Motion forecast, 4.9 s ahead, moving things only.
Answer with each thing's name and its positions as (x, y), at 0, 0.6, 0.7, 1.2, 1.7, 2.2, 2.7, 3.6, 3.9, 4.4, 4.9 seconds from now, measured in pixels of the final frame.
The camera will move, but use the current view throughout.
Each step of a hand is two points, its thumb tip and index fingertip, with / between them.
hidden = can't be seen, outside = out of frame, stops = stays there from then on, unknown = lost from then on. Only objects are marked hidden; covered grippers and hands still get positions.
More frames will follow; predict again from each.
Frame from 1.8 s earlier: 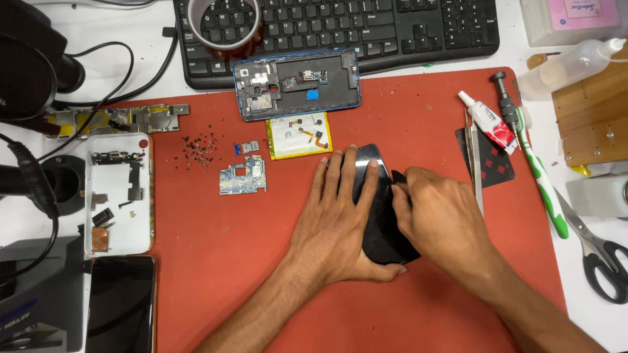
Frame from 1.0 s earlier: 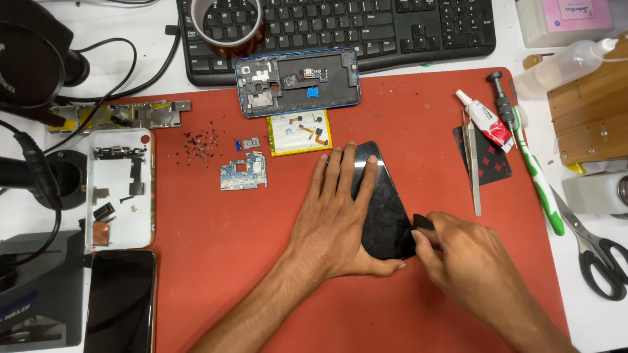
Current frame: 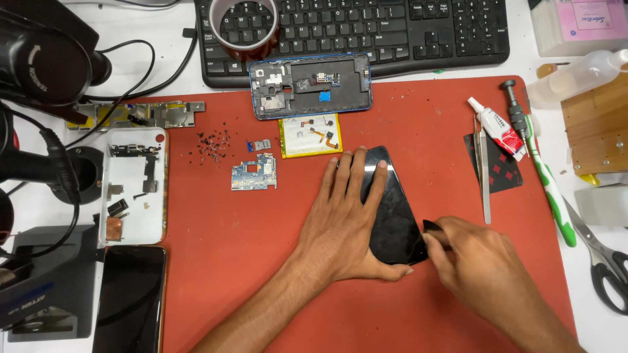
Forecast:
thin metal pry tool: (436, 232) (449, 238) (451, 241) (452, 247) (453, 250) (452, 255) (452, 256) (446, 238) stops
right hand: (430, 240)/(439, 245) (433, 234)/(440, 249) (435, 238)/(437, 250) (437, 248)/(434, 255) (436, 252)/(436, 260) (435, 257)/(444, 270) (436, 260)/(457, 276) (431, 236)/(438, 245) (428, 237)/(443, 249) (427, 241)/(445, 252) (429, 243)/(450, 250)

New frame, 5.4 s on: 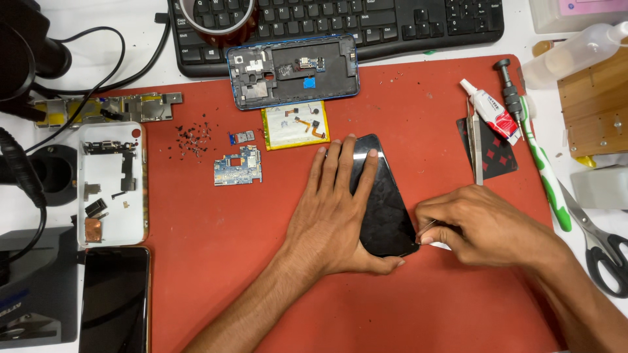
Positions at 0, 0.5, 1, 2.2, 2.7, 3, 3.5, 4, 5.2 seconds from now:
thin metal pry tool: (437, 232) (452, 235) (442, 242) (460, 262) (436, 249) (453, 261) (453, 250) (449, 249) (396, 148)
right hand: (416, 231)/(441, 241) (424, 232)/(444, 240) (413, 253)/(429, 251) (436, 258)/(439, 256) (426, 245)/(439, 256) (432, 258)/(433, 255) (433, 244)/(432, 245) (429, 237)/(434, 248) (390, 146)/(405, 158)

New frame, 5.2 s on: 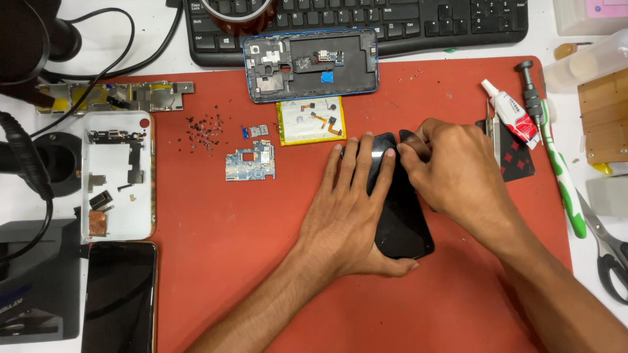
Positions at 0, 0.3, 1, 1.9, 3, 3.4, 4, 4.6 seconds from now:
thin metal pry tool: (416, 147) (424, 172) (449, 229) (449, 240) (426, 163) (449, 231) (423, 166) (432, 188)
right hand: (410, 145)/(425, 158) (419, 174)/(438, 187) (436, 241)/(448, 234) (438, 250)/(459, 255) (413, 173)/(415, 154) (437, 237)/(463, 253) (413, 173)/(417, 157) (422, 193)/(446, 209)

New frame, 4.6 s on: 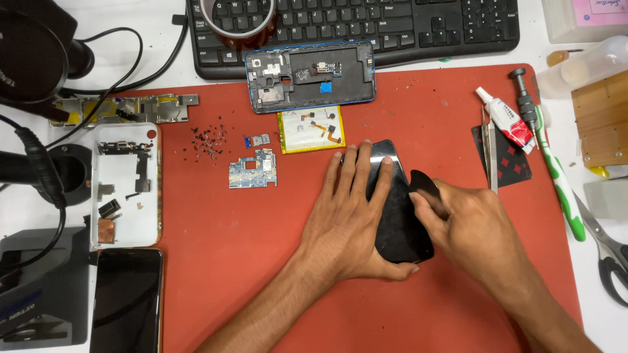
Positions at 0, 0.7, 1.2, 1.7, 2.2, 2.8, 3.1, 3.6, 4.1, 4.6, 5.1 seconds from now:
thin metal pry tool: (428, 193) (404, 144) (422, 182) (450, 247) (434, 214) (419, 170) (441, 233) (409, 152) (433, 211) (438, 225) (413, 159)
right hand: (418, 198)/(443, 214) (395, 140)/(414, 157) (415, 188)/(438, 203) (437, 251)/(467, 271) (423, 215)/(451, 235) (411, 176)/(407, 153) (431, 236)/(457, 256) (400, 154)/(423, 172) (426, 219)/(454, 234) (428, 229)/(455, 247) (407, 162)/(425, 180)

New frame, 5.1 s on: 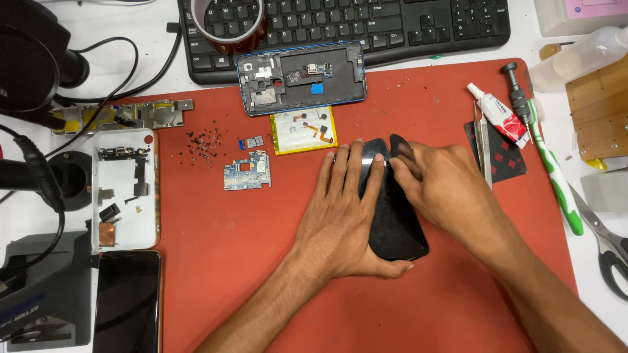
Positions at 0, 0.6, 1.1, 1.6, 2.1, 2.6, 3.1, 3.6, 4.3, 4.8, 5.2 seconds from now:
black phone display panel: (387, 201) (385, 201) (384, 202) (386, 201) (385, 202) (387, 204) (386, 204) (359, 196) (343, 183) (344, 181) (339, 183)
thin metal pry tool: (405, 156) (427, 211) (418, 191) (428, 213) (409, 108) (421, 123) (432, 136) (420, 171) (416, 184) (423, 173) (412, 182)
left hand: (408, 268)/(378, 159) (406, 268)/(378, 159) (404, 269)/(378, 157) (406, 268)/(379, 158) (407, 270)/(377, 156) (407, 258)/(377, 141) (393, 226)/(362, 135) (347, 172)/(329, 134) (317, 158)/(296, 127) (315, 157)/(301, 129) (310, 157)/(297, 131)
right hand: (399, 159)/(418, 177) (417, 214)/(444, 234) (410, 197)/(433, 211) (418, 217)/(443, 235) (395, 113)/(402, 129) (388, 141)/(410, 123) (396, 174)/(406, 146) (403, 218)/(386, 171) (405, 223)/(395, 196) (420, 208)/(414, 188) (406, 212)/(400, 187)

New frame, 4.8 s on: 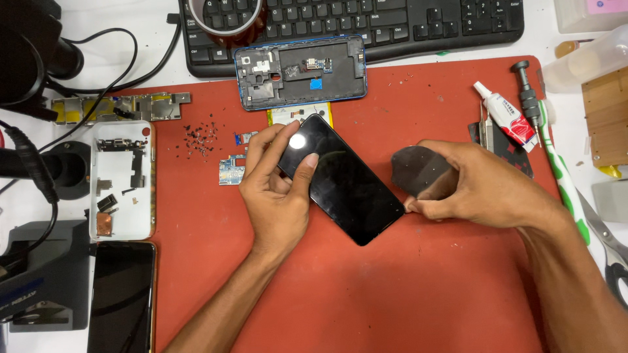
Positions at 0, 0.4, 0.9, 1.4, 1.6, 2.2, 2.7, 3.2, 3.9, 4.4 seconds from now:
black phone display panel: (341, 179) (336, 181) (333, 178) (347, 173) (359, 172) (373, 176) (366, 165) (371, 172) (371, 168) (360, 174)
thin metal pry tool: (424, 175) (412, 183) (416, 174) (433, 161) (447, 150) (426, 153) (420, 161) (418, 166) (420, 166) (409, 171)
left hand: (312, 155)/(298, 125) (307, 154)/(294, 127) (297, 151)/(282, 128) (313, 154)/(293, 120) (330, 173)/(307, 116) (336, 176)/(320, 118) (330, 178)/(328, 145) (330, 178)/(339, 151) (321, 166)/(331, 150) (314, 164)/(315, 176)
right hand: (418, 210)/(413, 190) (404, 214)/(400, 188) (398, 205)/(396, 183) (409, 187)/(420, 179) (423, 173)/(440, 171) (404, 185)/(398, 165) (387, 179)/(388, 158) (385, 184)/(386, 161) (382, 181)/(384, 153) (372, 184)/(373, 155)

